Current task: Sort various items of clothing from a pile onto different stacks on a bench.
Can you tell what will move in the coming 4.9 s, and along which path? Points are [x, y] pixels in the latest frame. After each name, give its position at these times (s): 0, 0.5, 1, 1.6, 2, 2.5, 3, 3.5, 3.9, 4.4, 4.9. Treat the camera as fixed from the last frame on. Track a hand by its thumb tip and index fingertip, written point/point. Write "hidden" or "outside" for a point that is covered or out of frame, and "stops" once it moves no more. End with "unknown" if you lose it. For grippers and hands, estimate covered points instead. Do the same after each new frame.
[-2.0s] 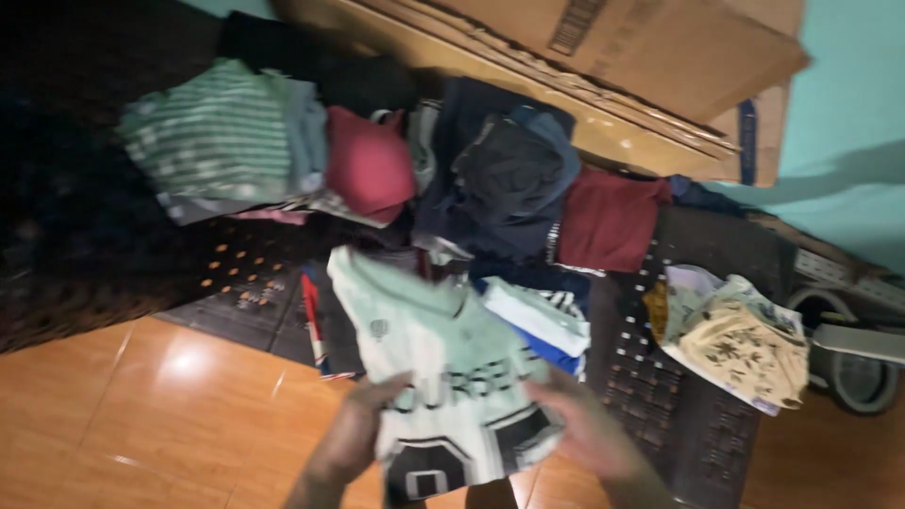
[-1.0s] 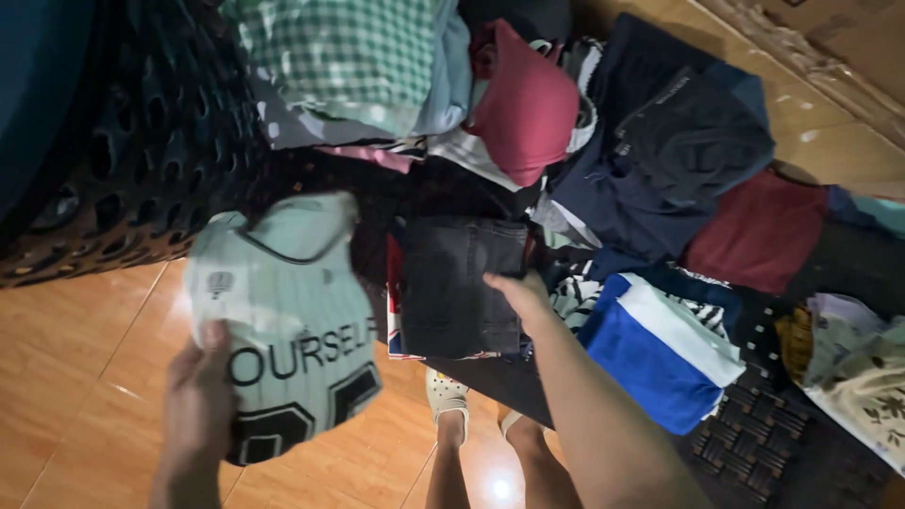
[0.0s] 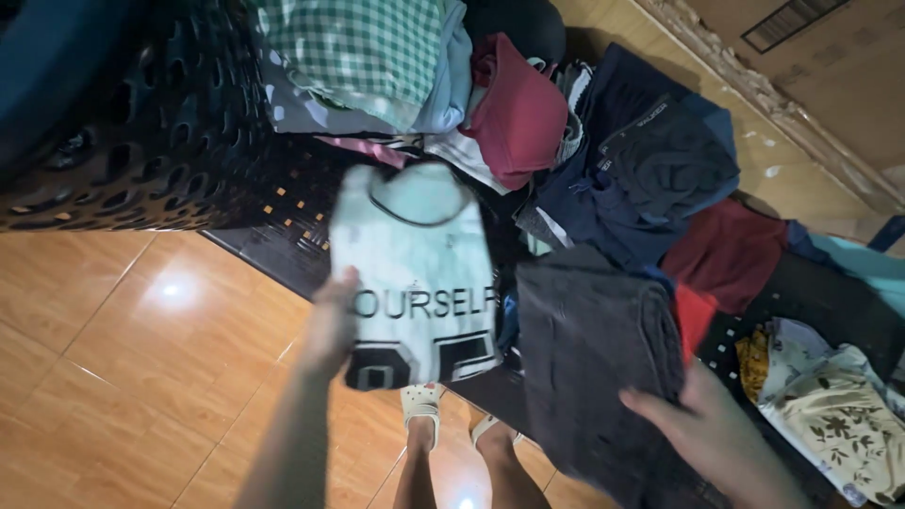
white pinstriped YOURSELF jersey: [416, 283] [391, 197] stops
stack of folded clothes topped by black jeans: [601, 368] [442, 301] [449, 275] [465, 264] stops
folded maroon top: [728, 254] [728, 254] [728, 254] [714, 244] [781, 246] [724, 360] [636, 358] [637, 343] stops
black and white geometric print shorts: hidden hidden hidden outside outside outside outside [787, 249] [815, 247] outside outside
left hand: [354, 275]/[370, 277] [357, 287]/[383, 277] [461, 283]/[427, 243] [668, 380]/[684, 332] [668, 332]/[659, 282] [576, 294]/[598, 291] [556, 369]/[535, 335] [684, 357]/[673, 291] [728, 351]/[699, 293] [842, 370]/[845, 372] outside
right hand: [617, 387]/[625, 356] [496, 307]/[496, 275] [574, 283]/[576, 258] [739, 286]/[744, 294] [820, 269]/[832, 256] [825, 365]/[821, 333] [720, 362]/[744, 328] [725, 265]/[710, 271] [761, 262]/[753, 250] outside/[848, 418] outside

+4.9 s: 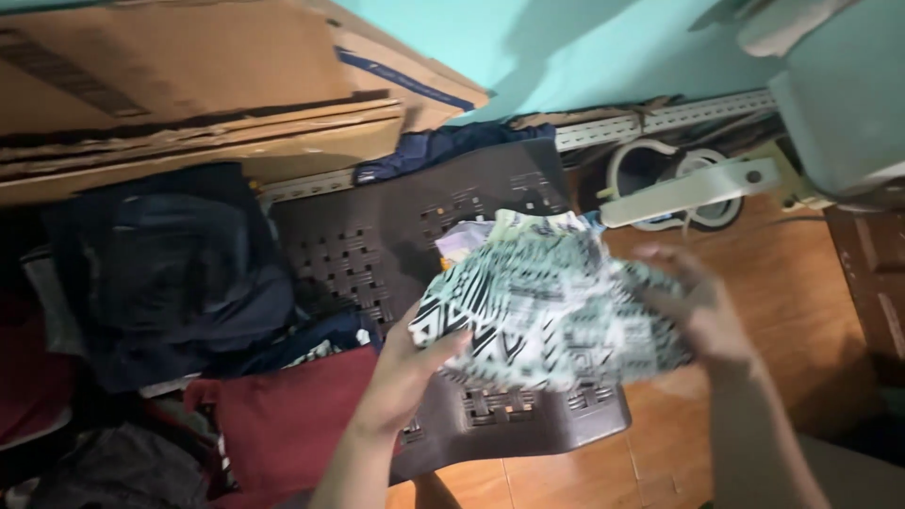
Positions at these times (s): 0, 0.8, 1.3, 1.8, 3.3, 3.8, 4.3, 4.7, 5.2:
folded maroon top: [290, 428] [290, 428] [290, 428] [288, 424] [87, 339] stops
black and white geometric print shorts: [544, 311] [547, 274] [536, 276] [548, 265] stops
royal blue garment with white band: hidden hidden hidden hidden [314, 425] [345, 405] [332, 243] [291, 252] [291, 252]
zebra print garment: [230, 439] [230, 439] [230, 439] [230, 439] [230, 439] [230, 439] [230, 439] [316, 404] [283, 423]
left hand: [461, 333]/[463, 302] [503, 296]/[486, 291] [465, 325]/[443, 308] [253, 450]/[213, 440] [264, 453]/[260, 451] [252, 441]/[269, 371] [253, 418]/[249, 384] [257, 449]/[225, 434] [233, 470]/[231, 457]
right hand: [633, 296]/[631, 260] [614, 295]/[609, 301] [576, 308]/[597, 297] [350, 418]/[380, 389] [399, 405]/[426, 395] [395, 405]/[362, 395] [346, 260]/[347, 236] [388, 365]/[403, 354] [366, 420]/[389, 392]

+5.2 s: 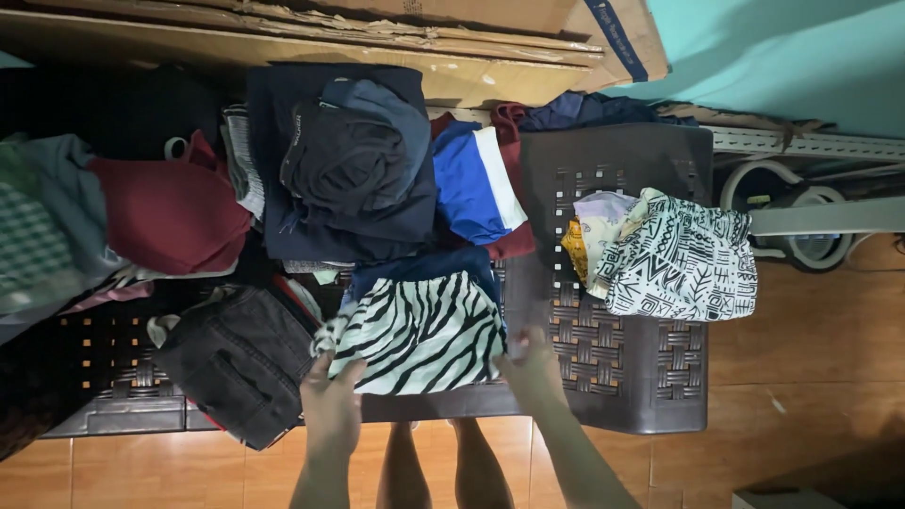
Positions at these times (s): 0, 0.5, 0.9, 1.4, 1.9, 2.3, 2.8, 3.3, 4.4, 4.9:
royal blue garment with white band: [477, 184] [477, 184] [477, 184] [467, 136] [456, 85] hidden hidden hidden hidden hidden
zebra print garment: [417, 335] [545, 274] [518, 183] [477, 187] [511, 141] [484, 192] [487, 207] [481, 189] stops
black underwear with lettered waistband: [346, 156] [346, 156] [346, 156] [346, 156] [346, 156] [346, 156] [346, 156] [349, 157] [373, 122] [357, 143]
left hand: [366, 363]/[358, 352] [457, 279]/[455, 253] [449, 251]/[449, 241] [468, 206]/[451, 216] [510, 150]/[508, 122] [467, 229]/[445, 225] [463, 245]/[446, 270] [322, 174]/[287, 149] [367, 138]/[319, 98] [363, 145]/[301, 134]
right hand: [491, 354]/[512, 336] [596, 256]/[576, 248] [510, 184]/[507, 177] [510, 213]/[508, 221] [557, 151]/[542, 137] [512, 231]/[531, 221] [513, 257]/[525, 261] [389, 178]/[414, 149] [389, 145]/[412, 131] [377, 128]/[392, 130]

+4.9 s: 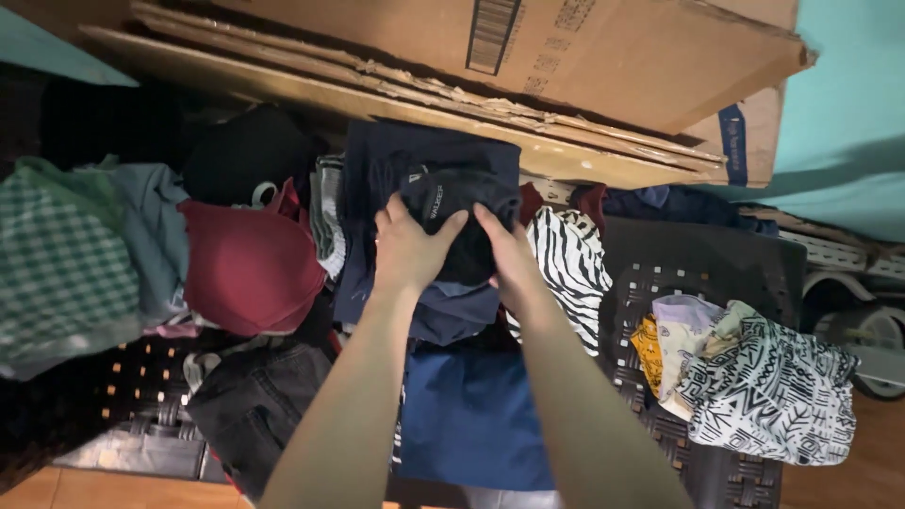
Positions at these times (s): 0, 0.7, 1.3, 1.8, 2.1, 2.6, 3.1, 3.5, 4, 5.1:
zebra print garment: [568, 271] [568, 271] [568, 271] [568, 271] [568, 271] [566, 278] [565, 284] [559, 268] [641, 285] [619, 409]
black underwear with lettered waistband: [460, 219] [422, 206] stops
folded plain dark blue garment: [474, 420] [474, 420] [469, 408] [592, 424] [656, 304] [563, 284] [557, 196] [506, 214] [512, 225] [547, 278]
left hand: [464, 221]/[396, 193] [398, 327]/[373, 314] [424, 437]/[396, 442] [529, 447]/[519, 398] [631, 279]/[623, 233] [561, 305]/[520, 285] [566, 231]/[549, 191] [506, 250]/[491, 211] [511, 266]/[496, 221] [415, 445]/[407, 433]
right hand: [484, 207]/[488, 203] [581, 333]/[572, 317] [545, 450]/[546, 451] [733, 447]/[671, 411] [698, 366]/[664, 339] [590, 368]/[592, 335] [552, 323]/[542, 322] [565, 305]/[555, 305] [671, 300]/[647, 283] [641, 457]/[621, 431]

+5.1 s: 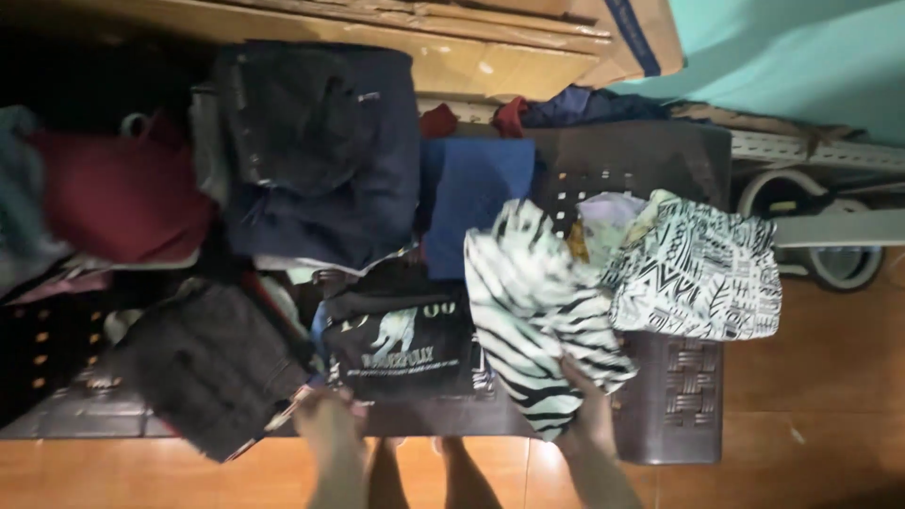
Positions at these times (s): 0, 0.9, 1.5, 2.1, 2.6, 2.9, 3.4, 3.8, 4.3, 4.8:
zebra print garment: [540, 318] [542, 381] stops
black WONDERFULLY cat T-shirt: [399, 342] [421, 394] [531, 224] [478, 226] [478, 226] [478, 226] hidden hidden hidden hidden
black and white abstract print shirt: [481, 359] [481, 359] [481, 359] [411, 346] [410, 346] [402, 372] [507, 213] [474, 219] stops
light blue denim shorts: hidden [289, 400] [289, 400] [289, 400] [289, 400] [289, 400] [289, 400] [289, 400] [392, 353] [442, 449]
left hand: [348, 384]/[340, 374] [379, 419]/[371, 373] [324, 365]/[330, 363] [362, 378]/[369, 382] [377, 382]/[380, 389] [405, 416]/[395, 389] [450, 240]/[450, 210] [444, 266]/[427, 263] [390, 397]/[391, 400] [386, 418]/[400, 395]
right hand: [568, 363]/[552, 344] [492, 420]/[488, 381] [545, 255]/[567, 226] [477, 330]/[491, 323] [465, 342]/[487, 323] [479, 391]/[516, 349] [553, 244]/[564, 227] [528, 241]/[540, 217] [456, 350]/[489, 332] [486, 476]/[499, 426]

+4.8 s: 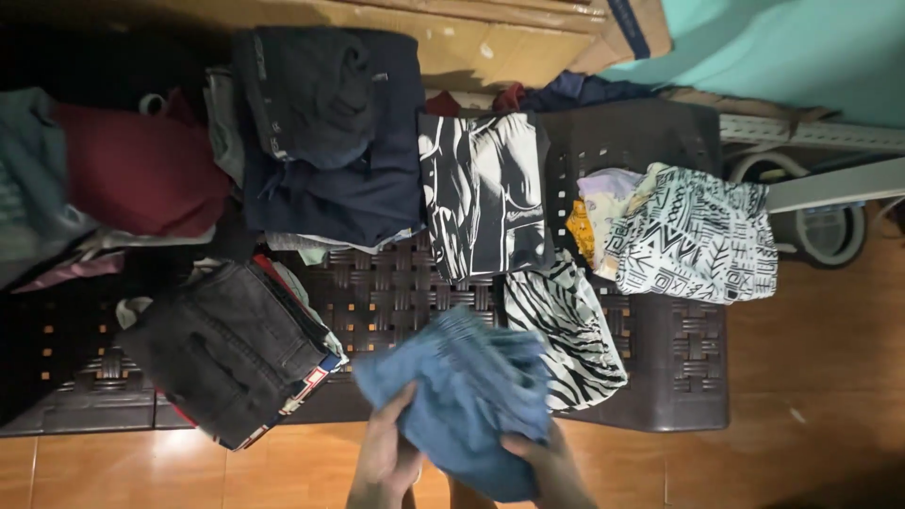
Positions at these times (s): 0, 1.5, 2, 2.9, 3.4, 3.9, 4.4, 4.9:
royal blue garment with white band: hidden hidden hidden hidden [516, 365] [516, 365] [518, 317] [559, 255]
zebra print garment: [568, 332] [548, 317] [526, 325] [528, 327] [549, 305] [503, 98] [483, 131] [487, 126]
light blue denim shorts: [464, 400] [485, 125] [478, 144] stops
left hand: [405, 381]/[416, 363] [516, 190]/[472, 124] [459, 302]/[454, 283] [497, 338]/[474, 331] [532, 278]/[505, 230] [488, 170]/[466, 102] [525, 197]/[515, 127] [465, 182]/[464, 170]
right hand: [504, 436]/[512, 393] [566, 318]/[615, 300] [547, 326]/[575, 311] [550, 416]/[549, 413] [576, 323]/[564, 303] [518, 201]/[526, 185] [528, 328]/[561, 327] [553, 270]/[562, 252]

